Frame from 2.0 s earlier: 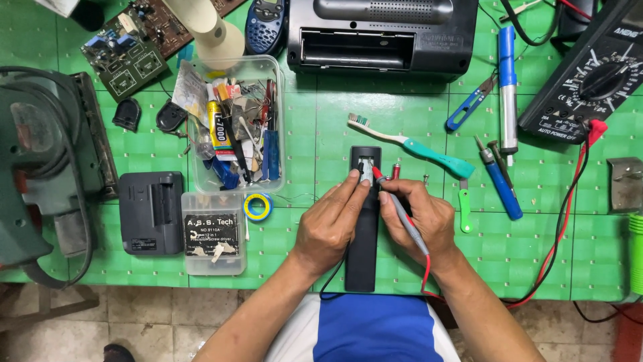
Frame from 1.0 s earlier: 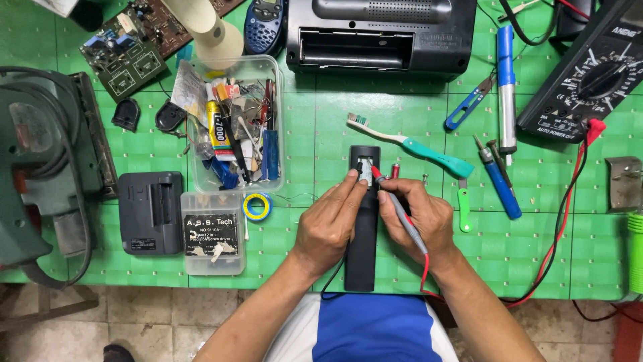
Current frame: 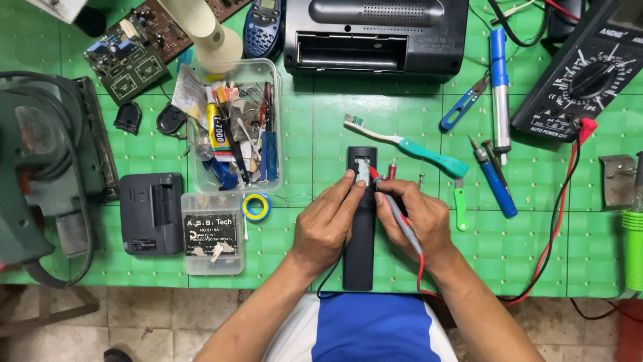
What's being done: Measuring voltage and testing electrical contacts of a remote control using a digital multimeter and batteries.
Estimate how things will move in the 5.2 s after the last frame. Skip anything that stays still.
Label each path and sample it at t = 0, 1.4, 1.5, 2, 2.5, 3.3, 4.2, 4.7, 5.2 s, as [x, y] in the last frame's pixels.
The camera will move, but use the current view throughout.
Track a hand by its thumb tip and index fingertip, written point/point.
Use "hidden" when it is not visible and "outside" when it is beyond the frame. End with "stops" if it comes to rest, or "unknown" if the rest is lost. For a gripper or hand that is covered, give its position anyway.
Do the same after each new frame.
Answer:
black remote control: [361, 219] [361, 219] [361, 219] [366, 214] [343, 215] [392, 268] [411, 273] [414, 275] [407, 270]
red and grey multimeter probe: [399, 214] [373, 225] [373, 225] [394, 230] [417, 224] hidden [406, 178] stops
left hand: [353, 197]/[367, 182] [321, 221]/[329, 187] [313, 219]/[324, 183] [360, 212]/[339, 177] [340, 193]/[333, 164] [397, 231]/[373, 181] [399, 218]/[401, 190] [401, 223]/[388, 191] [403, 228]/[394, 186]
right hand: [380, 192]/[380, 186] [335, 232]/[370, 203] [342, 228]/[368, 203] [359, 241]/[381, 203] [409, 225]/[395, 197] [439, 198]/[432, 163] [428, 189]/[408, 180] stops

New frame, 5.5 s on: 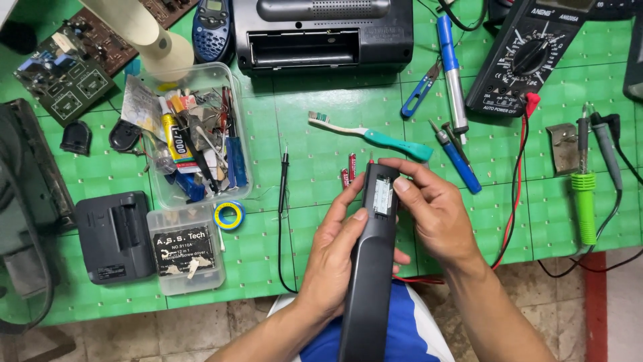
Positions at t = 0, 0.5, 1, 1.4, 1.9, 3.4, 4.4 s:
black remote control: [373, 255] [347, 272] [309, 280] [314, 277] [320, 276] [329, 267] [329, 237]
red and grey multimeter probe: [370, 161] [370, 161] [370, 161] [370, 161] [370, 161] [370, 161] [369, 199]
teal and white toothbrush: [371, 136] [371, 136] [372, 129] [390, 169] [380, 196] [414, 177] [411, 177]
left hand: [365, 210]/[365, 175] [348, 233]/[349, 187] [309, 225]/[324, 190] [304, 207]/[316, 203] [305, 207]/[316, 197] [309, 221]/[311, 200] [316, 199]/[296, 171]
right hand: [397, 181]/[382, 164] [368, 210]/[365, 197] [377, 138]/[379, 121] [415, 180]/[386, 160] [404, 198]/[370, 192] [417, 193]/[418, 174] [372, 212]/[374, 180]

